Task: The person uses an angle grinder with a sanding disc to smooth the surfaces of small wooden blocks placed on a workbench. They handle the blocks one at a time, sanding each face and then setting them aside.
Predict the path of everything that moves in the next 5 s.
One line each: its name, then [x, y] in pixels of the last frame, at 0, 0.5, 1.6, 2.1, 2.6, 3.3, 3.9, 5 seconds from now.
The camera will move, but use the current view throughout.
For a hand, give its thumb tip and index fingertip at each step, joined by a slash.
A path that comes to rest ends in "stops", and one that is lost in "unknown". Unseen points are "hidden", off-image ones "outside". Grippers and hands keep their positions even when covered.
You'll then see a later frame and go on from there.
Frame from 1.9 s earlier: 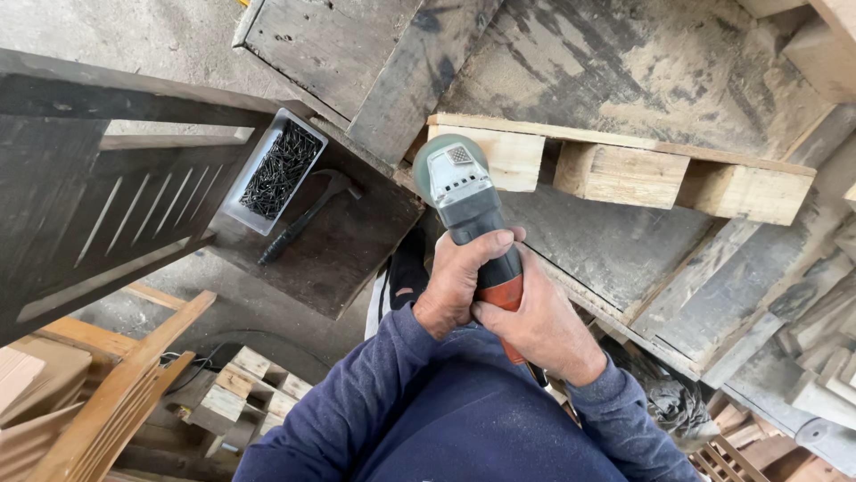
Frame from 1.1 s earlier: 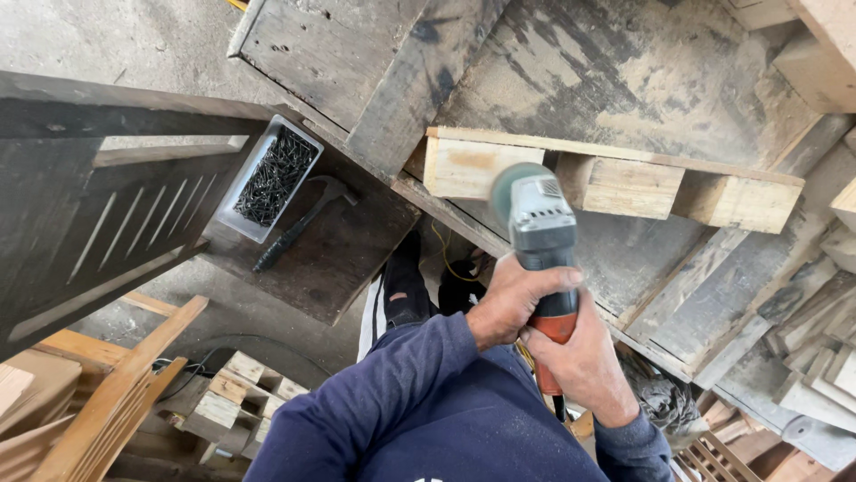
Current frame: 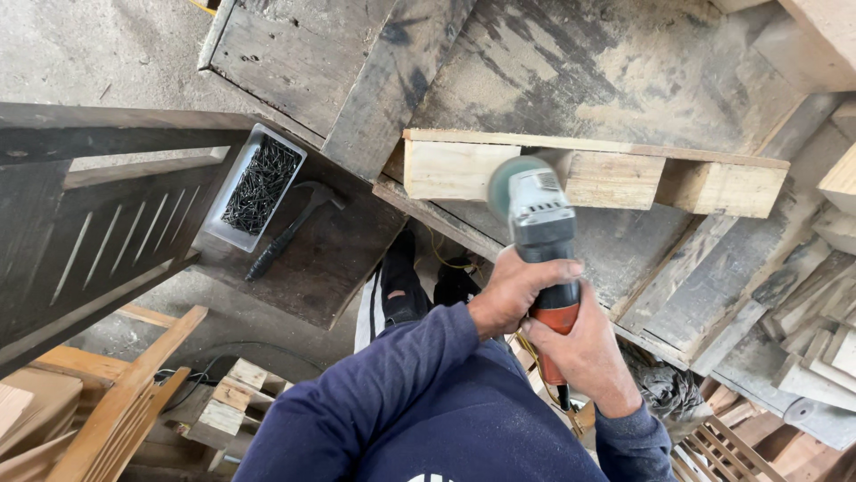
angle grinder with sanding disc: [544, 244] [461, 224] [633, 236] [540, 233] [504, 255] [496, 260] [494, 250] [545, 278]
left hand: [576, 266]/[569, 255] [484, 230]/[492, 219] [668, 255]/[653, 249] [574, 247]/[560, 234] [537, 268]/[529, 257] [532, 272]/[528, 260] [521, 275]/[519, 266] [577, 300]/[569, 286]
right hand: [526, 321]/[552, 291] [465, 307]/[490, 248] [611, 313]/[638, 280] [541, 316]/[555, 270] [506, 335]/[519, 291] [495, 340]/[518, 289] [486, 342]/[512, 297] [538, 354]/[557, 316]

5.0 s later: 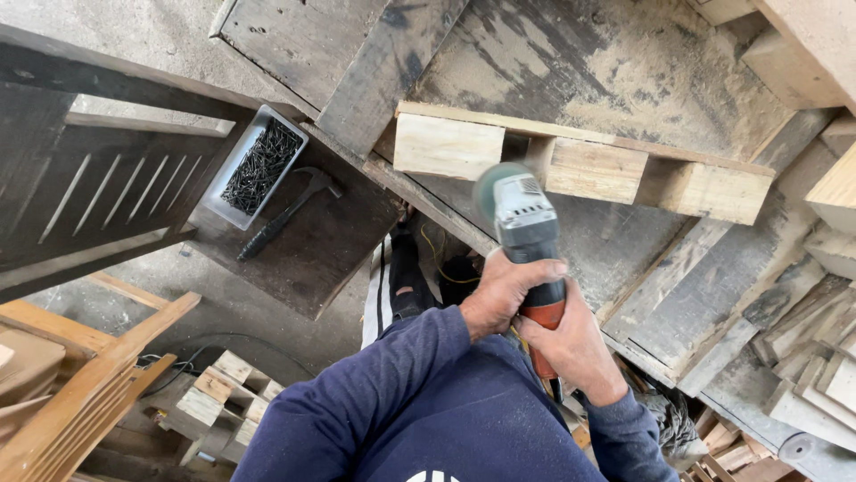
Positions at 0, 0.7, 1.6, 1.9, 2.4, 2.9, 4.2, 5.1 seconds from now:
angle grinder with sanding disc: [530, 246] [452, 208] [491, 208] [522, 229] [441, 235] [572, 252] [597, 226] [601, 204]
left hand: [560, 266]/[554, 255] [483, 219]/[486, 217] [520, 224]/[523, 219] [551, 250]/[545, 241] [469, 248]/[472, 236] [603, 272]/[595, 262] [632, 244]/[620, 237] [638, 231]/[629, 226]
right hand: [519, 323]/[542, 288] [457, 295]/[483, 246] [491, 292]/[513, 251] [511, 309]/[533, 274] [452, 315]/[480, 240] [563, 330]/[585, 292] [591, 299]/[606, 264] [600, 293]/[616, 257]

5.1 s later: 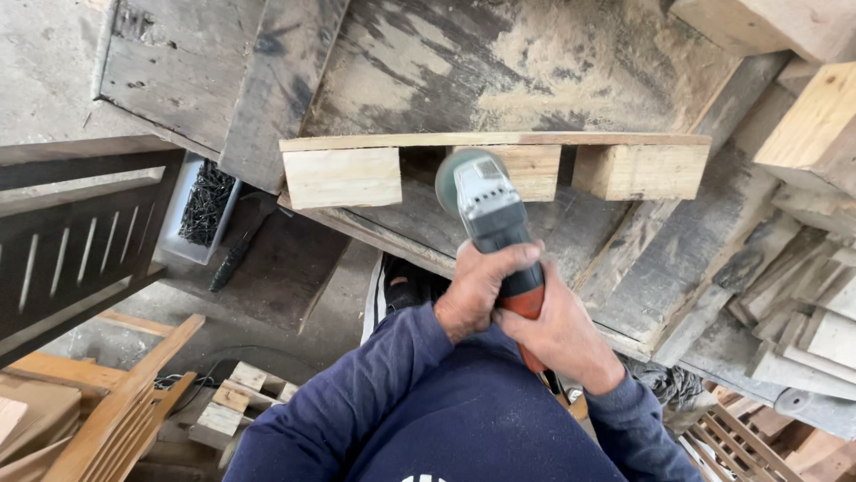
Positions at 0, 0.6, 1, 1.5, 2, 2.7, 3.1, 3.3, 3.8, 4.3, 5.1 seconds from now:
angle grinder with sanding disc: [500, 233] [497, 261] [516, 251] [538, 226] [579, 214] [555, 208] [602, 208] [611, 208] [639, 204] [559, 217] [609, 238]
left hand: [532, 262]/[531, 253] [529, 262]/[527, 250] [548, 258]/[544, 247] [570, 252]/[566, 240] [614, 231]/[608, 221] [592, 217]/[592, 213] [641, 220]/[637, 214] [652, 223]/[648, 219] [681, 218]/[672, 214] [593, 233]/[591, 222] [646, 256]/[638, 250]
right hand: [505, 329]/[529, 282] [504, 329]/[525, 266] [522, 321]/[545, 256] [545, 314]/[563, 269] [581, 295]/[603, 250] [572, 286]/[591, 237] [611, 284]/[635, 235] [616, 287]/[638, 252] [635, 286]/[660, 245] [577, 301]/[593, 255] [605, 319]/[627, 271]

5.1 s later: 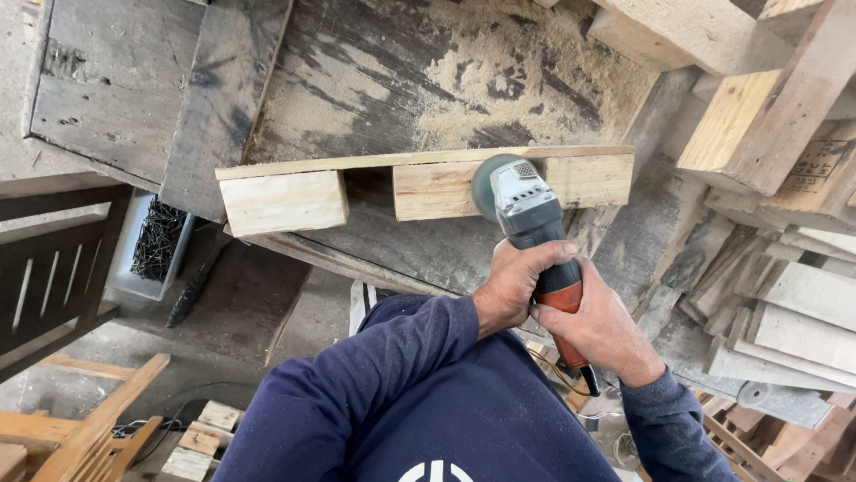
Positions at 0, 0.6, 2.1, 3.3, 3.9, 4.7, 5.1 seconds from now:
angle grinder with sanding disc: [536, 233] [520, 238] [462, 264] [482, 232] [495, 242] [487, 264] [449, 286]
left hand: [567, 247]/[563, 243] [550, 252]/[548, 248] [491, 266]/[490, 257] [513, 265]/[510, 260] [525, 260]/[522, 251] [514, 288]/[512, 271] [480, 304]/[482, 286]
right hand: [537, 313]/[560, 265] [522, 320]/[540, 283] [467, 338]/[488, 286] [485, 327]/[505, 286] [500, 329]/[515, 287] [491, 344]/[511, 299] [470, 364]/[484, 301]

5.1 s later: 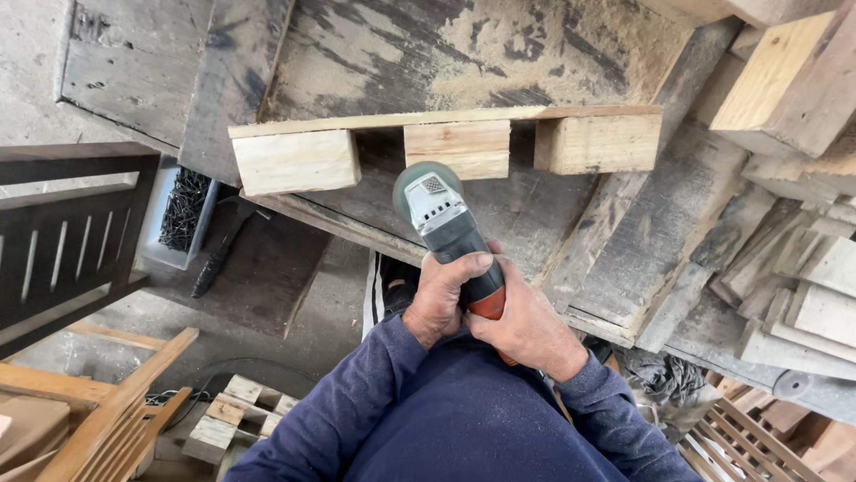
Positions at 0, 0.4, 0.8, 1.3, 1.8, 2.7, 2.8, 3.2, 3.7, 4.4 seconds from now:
angle grinder with sanding disc: [456, 242] [506, 246] [530, 243] [543, 245] [437, 245] [531, 246] [523, 245] [429, 210] [495, 224] [495, 223]
left hand: [486, 258]/[491, 245] [537, 263]/[535, 246] [559, 264]/[559, 251] [570, 274]/[569, 259] [464, 264]/[468, 247] [559, 271]/[559, 256] [547, 268]/[546, 250] [451, 226]/[462, 216] [521, 243]/[525, 231] [522, 242]/[525, 227]
right hand: [475, 321]/[493, 262] [511, 320]/[542, 253] [526, 318]/[556, 263] [520, 319]/[554, 285] [446, 322]/[470, 256] [510, 315]/[541, 288] [502, 314]/[533, 284] [436, 291]/[460, 231] [486, 295]/[527, 248] [498, 304]/[526, 244]

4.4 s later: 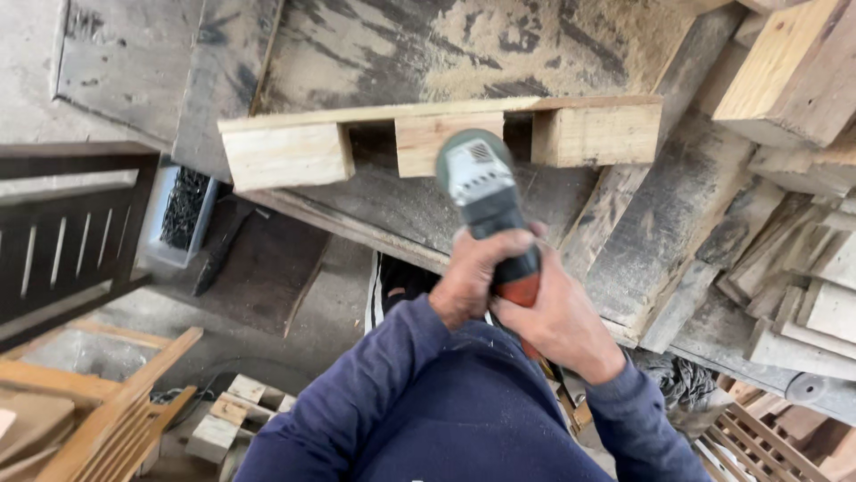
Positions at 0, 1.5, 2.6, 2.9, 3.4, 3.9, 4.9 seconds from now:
angle grinder with sanding disc: [494, 218] [588, 165] [584, 146] [620, 143] [624, 158] [558, 171] [593, 212]
left hand: [521, 237]/[525, 222] [622, 180]/[620, 176] [618, 158]/[614, 159] [658, 163]/[648, 163] [662, 178]/[650, 174] [593, 189]/[584, 184] [626, 229]/[615, 224]
right hand: [497, 302]/[526, 239] [583, 241]/[617, 205] [589, 212]/[613, 171] [610, 208]/[645, 174] [605, 232]/[618, 212] [554, 244]/[565, 203] [581, 281]/[598, 250]

